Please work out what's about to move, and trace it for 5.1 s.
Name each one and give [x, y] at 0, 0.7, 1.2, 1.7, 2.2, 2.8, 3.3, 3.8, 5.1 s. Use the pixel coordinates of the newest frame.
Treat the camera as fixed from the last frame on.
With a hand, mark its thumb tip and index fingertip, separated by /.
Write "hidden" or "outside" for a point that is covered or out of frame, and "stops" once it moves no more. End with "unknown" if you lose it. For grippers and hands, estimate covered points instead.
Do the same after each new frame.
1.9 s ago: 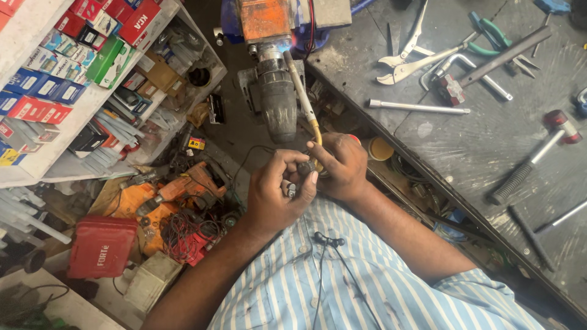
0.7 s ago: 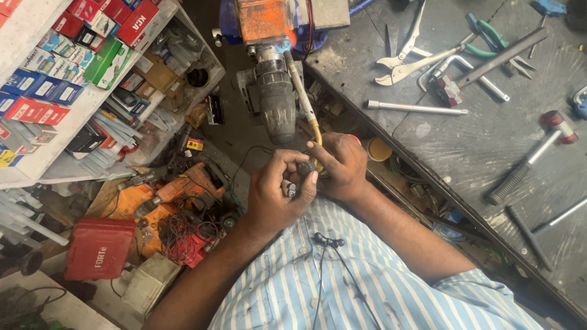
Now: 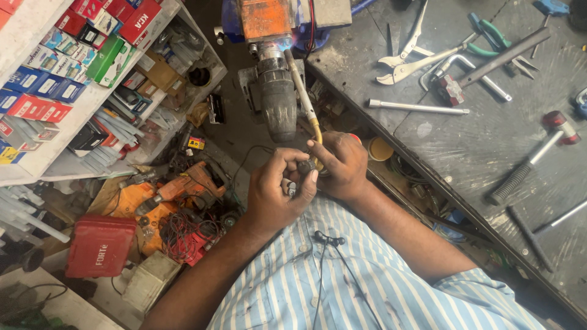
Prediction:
gas torch with canister: [317, 158] [322, 155] [317, 159] [316, 164] [325, 158] [333, 152] [339, 151] [343, 155] [348, 170]
small lighter: [291, 189] [290, 181] [285, 186] [285, 192] [294, 186] [303, 179] [310, 179] [315, 184] [322, 201]
left hand: [314, 173]/[304, 159] [326, 172]/[300, 153] [324, 180]/[296, 166] [320, 182]/[294, 177] [330, 175]/[304, 169] [339, 168]/[315, 162] [344, 166]/[319, 160] [348, 171]/[325, 165] [356, 186]/[334, 174]
right hand: [305, 163]/[310, 142] [310, 159]/[314, 138] [304, 166]/[310, 145] [301, 170]/[309, 151] [311, 163]/[319, 143] [319, 159]/[328, 137] [324, 157]/[333, 134] [327, 161]/[337, 139] [333, 174]/[344, 157]

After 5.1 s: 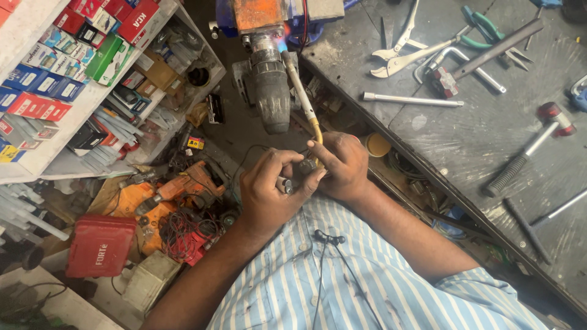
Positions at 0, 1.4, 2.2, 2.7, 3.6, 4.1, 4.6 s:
gas torch with canister: [317, 156] [375, 133] [393, 71] [368, 7] [336, 35] [322, 36] [372, 159]
small lighter: [286, 186] [354, 173] [343, 108] hidden hidden hidden hidden
left hand: [322, 170]/[299, 158] [388, 157]/[370, 124] [382, 88]/[362, 52] [341, 26]/outside [320, 56]/outside [306, 56]/outside [372, 187]/[341, 167]
right hand: [304, 161]/[311, 141] [342, 150]/[374, 113] [370, 93]/[377, 31] [357, 53]/outside [330, 72]/outside [319, 74]/outside [345, 165]/[359, 137]

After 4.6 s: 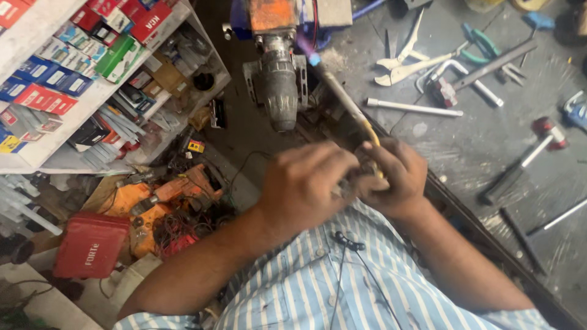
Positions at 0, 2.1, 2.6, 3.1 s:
gas torch with canister: [378, 165] outside outside outside
right hand: [353, 170]/[368, 144] outside outside outside

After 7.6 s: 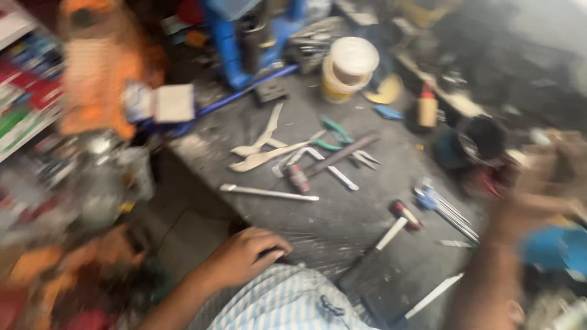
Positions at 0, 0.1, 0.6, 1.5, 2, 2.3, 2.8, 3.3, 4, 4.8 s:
L-shaped steel wrench: [327, 166] [327, 166] [327, 166] [327, 166] [327, 166] [327, 166] [327, 166] [327, 166] [321, 171] [430, 219]
red-headed hammer with dark handle: [326, 163] [326, 163] [326, 163] [326, 163] [326, 163] [326, 163] [326, 163] [326, 163] [326, 163] [339, 192]
left hand: [277, 258]/[282, 251] [274, 262]/[279, 254] [244, 203]/[273, 194] [71, 216]/[91, 210] [94, 219]/[78, 225] [118, 226]/[120, 223] [232, 224]/[242, 209] [264, 225]/[272, 217] [272, 190]/[279, 180] [310, 204]/[318, 188]
right hand: [513, 175]/[534, 165] [457, 189]/[475, 178] [233, 263]/[236, 216] [107, 212]/[123, 198] [227, 217]/[232, 201] [257, 210]/[258, 191] [292, 225]/[291, 212] [342, 223]/[349, 214] [329, 189]/[339, 183] [427, 211]/[414, 212]

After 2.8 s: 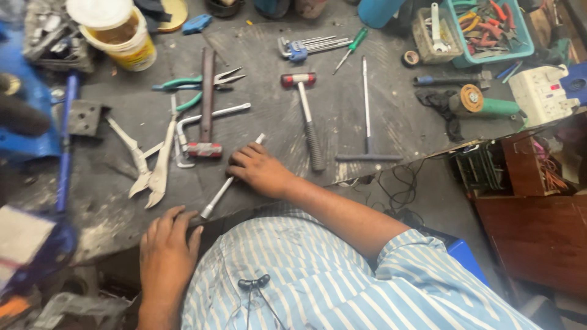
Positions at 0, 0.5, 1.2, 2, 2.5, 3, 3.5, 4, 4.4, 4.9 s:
straight steel extension bar: [229, 181] [229, 181] [229, 181] [229, 181] [229, 181] [229, 181] [253, 154] [274, 130] [258, 148] [255, 189]
L-shaped steel wrench: [213, 114] [213, 114] [210, 120] [305, 55] [255, 176] [258, 182] [259, 99] [260, 122] stops
red-headed hammer with dark handle: [207, 110] [207, 110] [207, 110] [237, 116] stops
small steel socket bit: hidden hidden hidden hidden hidden hidden [202, 217] [197, 222] [196, 227] [179, 273]
left hand: [202, 230]/[193, 213] [224, 201]/[221, 190] [195, 175]/[189, 162] [224, 145]/[213, 128] [208, 174]/[219, 191] [200, 180]/[218, 193] [195, 213]/[202, 208] [191, 228]/[188, 218] [197, 228]/[196, 216] [175, 271]/[179, 259]
right hand: [240, 176]/[229, 171] [267, 132]/[263, 120] [228, 122]/[228, 110] [294, 49]/[289, 62] [246, 205]/[252, 180] [254, 211]/[258, 188] [263, 163]/[243, 157] [311, 90]/[288, 111] [291, 82]/[298, 118] [290, 126]/[297, 159]

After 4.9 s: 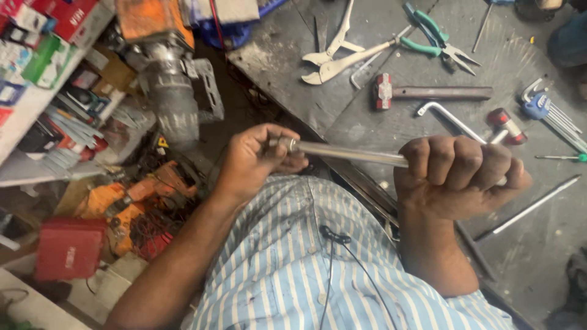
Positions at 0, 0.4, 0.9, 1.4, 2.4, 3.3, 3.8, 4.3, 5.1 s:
straight steel extension bar: [394, 159] [268, 168] [161, 215] [146, 222] [155, 126] [168, 132] [179, 140] [177, 137] [181, 146]
red-headed hammer with dark handle: [425, 93] [425, 93] [425, 93] [425, 93] [425, 93] hidden hidden hidden [304, 227]
small steel socket bit: [286, 145] [188, 153] [133, 184] [146, 146] [172, 67] [173, 67] [173, 68] [180, 69] [178, 72]
left hand: [288, 141]/[295, 137] [196, 162]/[202, 148] [136, 193]/[130, 175] [134, 189]/[130, 173] [184, 170]/[196, 151] [190, 223]/[200, 194] [206, 184]/[200, 181] [210, 181]/[203, 178] [214, 177]/[205, 170]
right hand: [519, 152]/[478, 181] [373, 162]/[342, 185] [233, 250]/[246, 249] [216, 253]/[233, 260] [201, 184]/[204, 177] [247, 173]/[229, 169] unknown

